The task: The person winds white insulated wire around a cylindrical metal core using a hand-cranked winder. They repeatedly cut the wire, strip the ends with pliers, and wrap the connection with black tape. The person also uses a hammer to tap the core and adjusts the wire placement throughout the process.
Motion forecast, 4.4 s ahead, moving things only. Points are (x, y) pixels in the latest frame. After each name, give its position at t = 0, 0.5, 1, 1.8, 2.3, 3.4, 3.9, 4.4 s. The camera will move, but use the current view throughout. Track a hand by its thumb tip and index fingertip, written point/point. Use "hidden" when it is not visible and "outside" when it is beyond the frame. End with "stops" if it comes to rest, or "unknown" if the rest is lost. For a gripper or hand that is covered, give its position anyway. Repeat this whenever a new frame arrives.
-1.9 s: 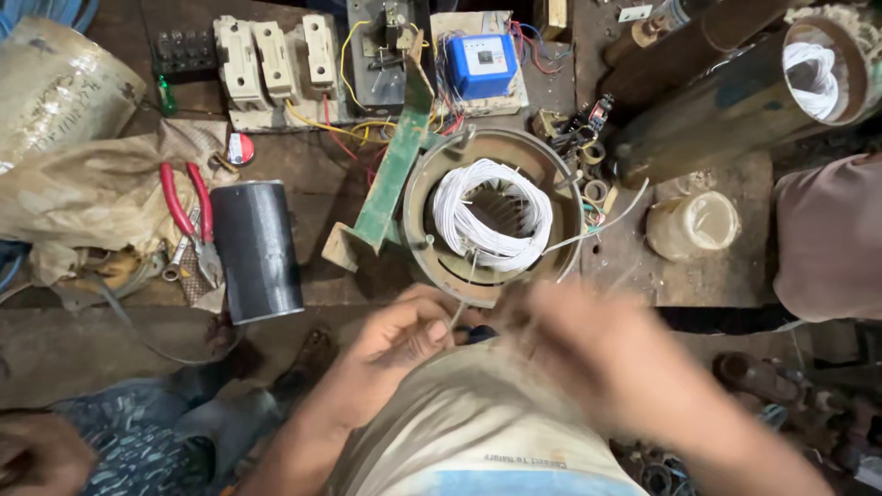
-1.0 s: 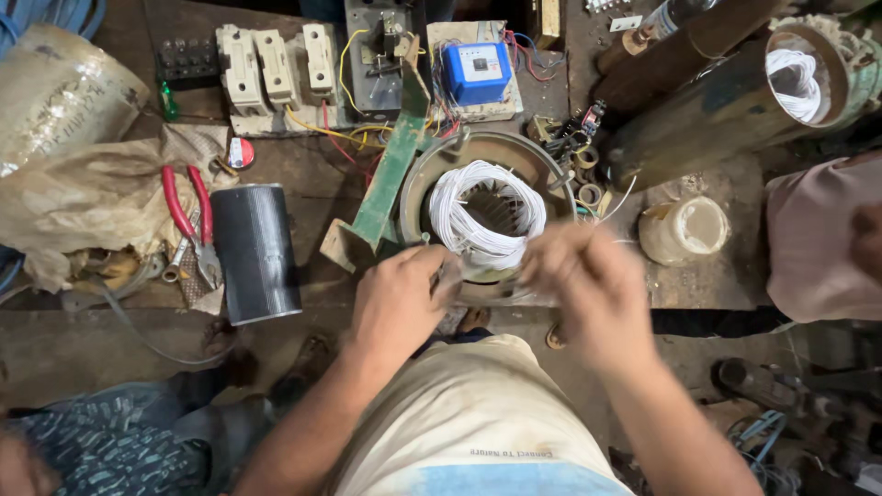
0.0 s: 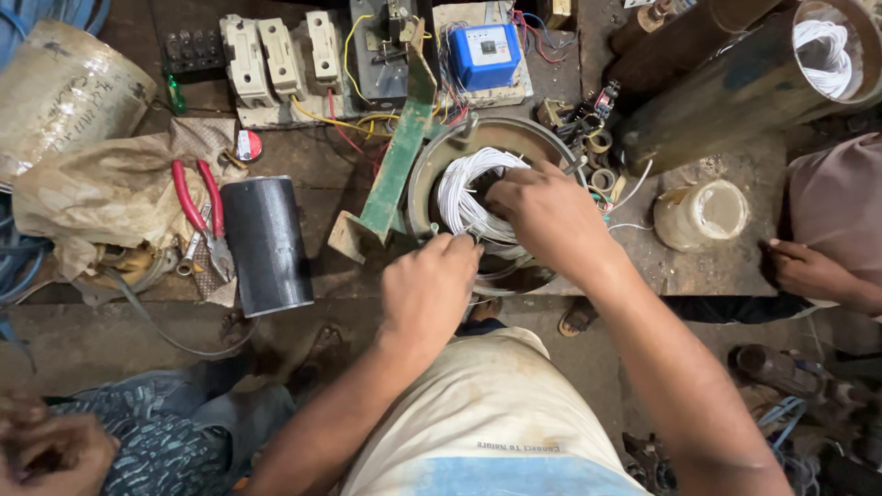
motor stator with white windings and green bracket: (489, 204) (514, 213) (540, 218) (509, 195) stops
length of white tying wire: (481, 242) (511, 329) (542, 336) (605, 367) (567, 344) (473, 258) (450, 300) (591, 223)
left hand: (481, 249)/(464, 254) (493, 247)/(477, 246) (547, 218)/(553, 208) (548, 313)/(527, 319) (588, 388)/(575, 380) (424, 284)/(419, 300) (381, 327)/(380, 388) (450, 302)/(436, 295)
right hand: (512, 202)/(493, 189) (497, 362)/(487, 336) (524, 456)/(542, 430) (648, 420)/(630, 425) (571, 331)/(547, 319) (552, 193)/(556, 195) (522, 203)/(534, 204) (761, 90)/(746, 99)

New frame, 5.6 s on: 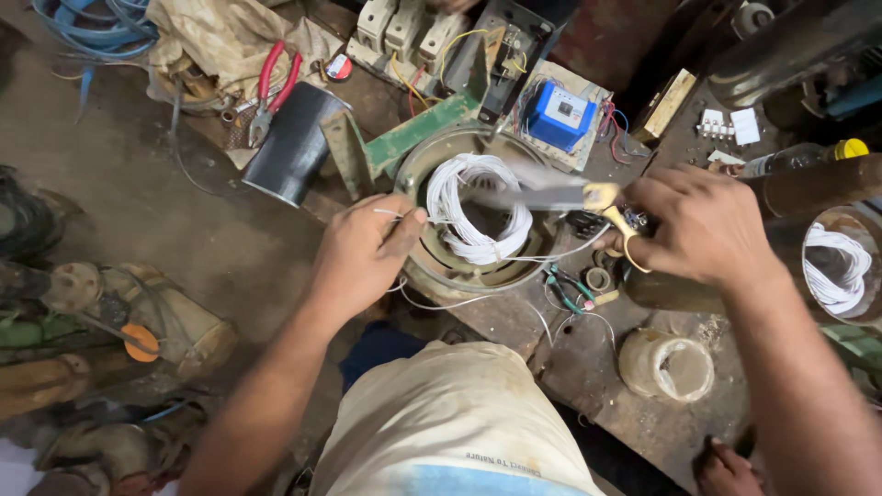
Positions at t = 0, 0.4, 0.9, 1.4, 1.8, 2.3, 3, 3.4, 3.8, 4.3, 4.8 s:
motor stator with white windings and green bracket: (478, 209) (478, 209) (478, 209) (478, 209) (478, 209) (470, 218) (454, 204) (456, 209) (436, 178) (436, 178) (448, 195)
length of white tying wire: (434, 304) (432, 282) (401, 305) (504, 310) (574, 334) (553, 179) (487, 165) (492, 171) (492, 158) (451, 183) (508, 121)
brass-handled scissors: (590, 197) (530, 201) (646, 213) (584, 293) (570, 302) stops
left hand: (425, 212)/(412, 217) (430, 206)/(422, 209) (368, 263)/(344, 240) (475, 345)/(482, 346) (582, 372)/(575, 358) (488, 188)/(486, 177) (454, 171)/(448, 166) (457, 183)/(451, 178) (442, 199)/(444, 197) (437, 188)/(442, 207) (460, 191)/(460, 191)
right hand: (627, 233)/(640, 195) (591, 224)/(552, 179) (634, 260)/(678, 250) (590, 328)/(601, 318) (588, 355)/(596, 342) (624, 230)/(635, 208) (511, 167)/(514, 163) (512, 185)/(501, 172) (533, 155)/(546, 145) (467, 190)/(470, 159) (501, 116)/(518, 114)

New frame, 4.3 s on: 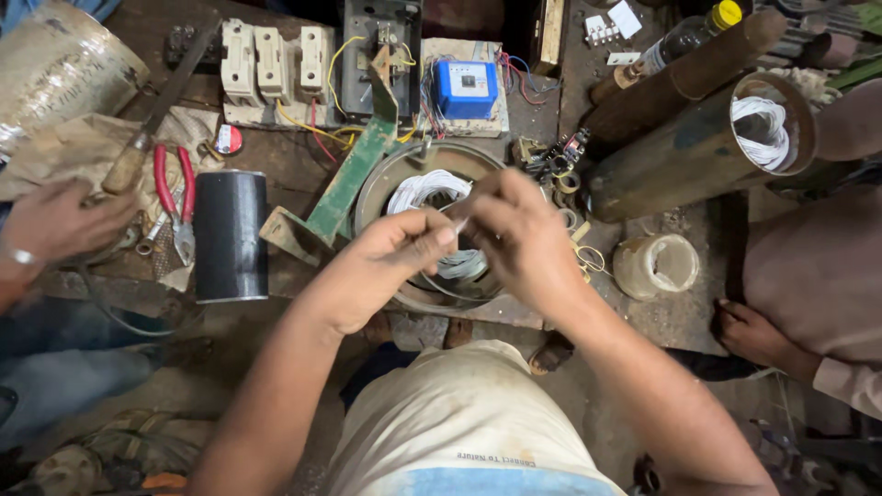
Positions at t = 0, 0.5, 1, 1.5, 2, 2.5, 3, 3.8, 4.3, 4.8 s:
motor stator with white windings and green bracket: (438, 223) (441, 224) (443, 225) (444, 224) (459, 222) (465, 226) (450, 217) stops
length of white tying wire: (459, 226) (473, 138) (476, 173) (468, 178) (476, 212) (539, 249) (539, 289) (510, 227) (490, 226) (471, 207)
left hand: (449, 237)/(456, 248) (449, 215)/(447, 214) (438, 211)/(437, 215) (445, 204)/(442, 213) (466, 149)/(455, 154) (505, 163)/(506, 149) (507, 124)/(512, 116) (502, 233)/(498, 218) (464, 239)/(473, 211) (453, 224)/(466, 205)
right hand: (478, 226)/(471, 199) (478, 145)/(493, 137) (499, 157)/(493, 154) (475, 172)/(472, 167) (468, 253)/(485, 244) (620, 294)/(579, 306) (542, 368)/(546, 369) (538, 239)/(527, 227) (506, 230)/(491, 212) (459, 247)/(468, 230)

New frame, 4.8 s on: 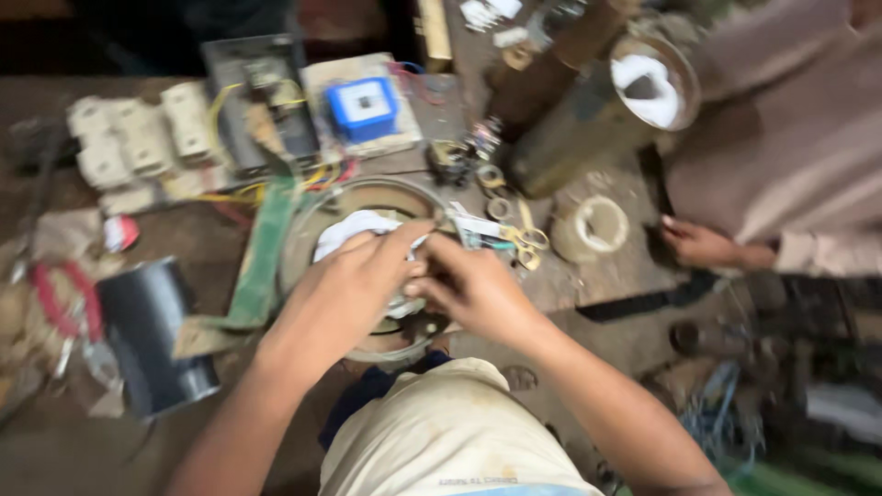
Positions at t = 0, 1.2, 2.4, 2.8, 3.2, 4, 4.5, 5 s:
motor stator with white windings and green bracket: (372, 266) (384, 273) (422, 258) stops
length of white tying wire: (418, 248) (401, 219) (408, 325) (376, 230) (459, 197) (459, 172) (559, 274) (522, 308)
brass-handled scissors: (510, 234) (510, 234) (529, 230) (583, 215) (527, 185) (550, 177) (566, 248) (516, 241)
left hand: (406, 275)/(412, 252) (380, 260)/(353, 280) (409, 253)/(395, 248) (411, 262)/(400, 263) (432, 205)/(418, 203) (493, 230)/(480, 226) (624, 319)/(615, 291) (485, 348)/(466, 335)
right hand: (418, 288)/(421, 267) (391, 178)/(397, 199) (549, 253)/(549, 234) (591, 250)/(594, 241) (569, 214)/(561, 176) (575, 207)/(588, 189) (581, 283)/(588, 275) (531, 267)/(535, 258)

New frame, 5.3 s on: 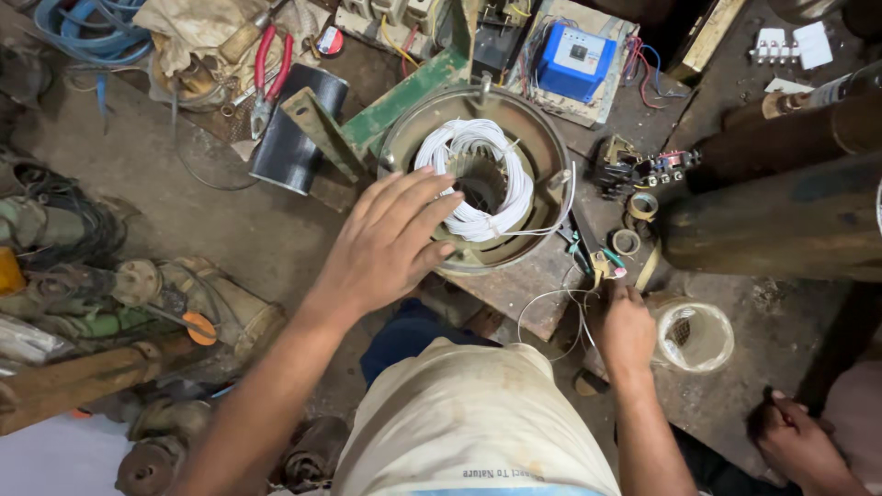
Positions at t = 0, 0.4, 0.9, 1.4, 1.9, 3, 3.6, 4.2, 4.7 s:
motor stator with white windings and green bracket: (473, 180) (463, 174) (443, 164) (440, 185) (428, 184) (454, 189) stops
brass-handled scissors: (597, 262) (588, 258) (566, 250) (566, 250) (566, 250) (595, 250) (587, 269) stops
dark flat knife blade: hidden hidden hidden hidden hidden hidden hidden (592, 168) (587, 304)
left hand: (454, 247)/(454, 198) (442, 256)/(461, 189) (421, 258)/(450, 186) (404, 271)/(418, 193) (381, 256)/(416, 190) (388, 364)/(387, 349) (393, 332)/(396, 321) (466, 271)/(465, 263) (444, 306)/(437, 305)
right hand: (592, 296)/(612, 288) (594, 296)/(611, 284) (528, 233)/(543, 219) (517, 212)/(530, 212) (487, 233)/(504, 234) (590, 282)/(573, 247) (567, 191)/(569, 183) (584, 195)/(598, 197) (553, 310)/(559, 298)

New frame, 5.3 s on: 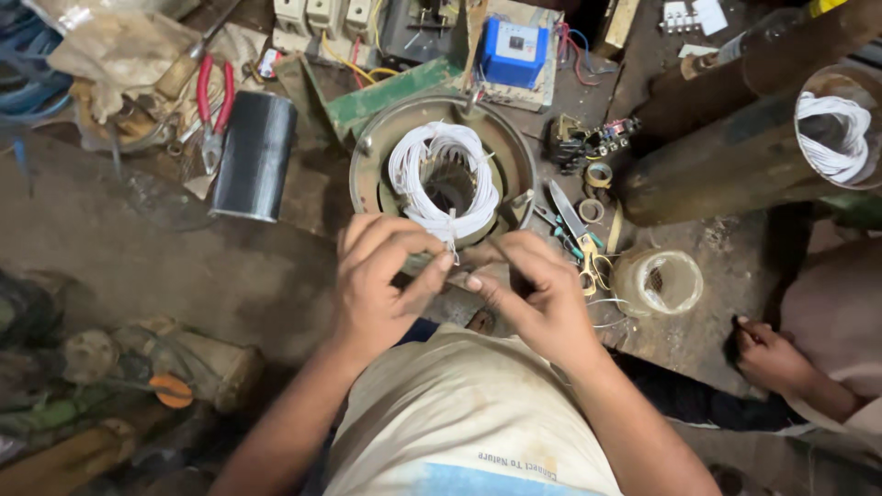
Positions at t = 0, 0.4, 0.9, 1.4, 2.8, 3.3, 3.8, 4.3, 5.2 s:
dark flat knife blade: (475, 280) (455, 262) (562, 238) (588, 299) (503, 256) (476, 252) (494, 286) (489, 305) (477, 261)
left hand: (448, 258)/(437, 251) (404, 283)/(394, 273) (362, 272)/(355, 264) (399, 356)/(410, 303) (429, 245)/(441, 228) (426, 249)/(432, 240) (428, 244)/(434, 233) (433, 247)/(447, 231) (430, 247)/(439, 235)
right hand: (474, 288)/(475, 259) (475, 267)/(476, 259) (510, 246)/(514, 247) (580, 322)/(573, 290) (511, 290)/(515, 234) (455, 269)/(471, 232) (483, 309)/(496, 265) (472, 322)/(493, 273) (470, 285)/(473, 230)

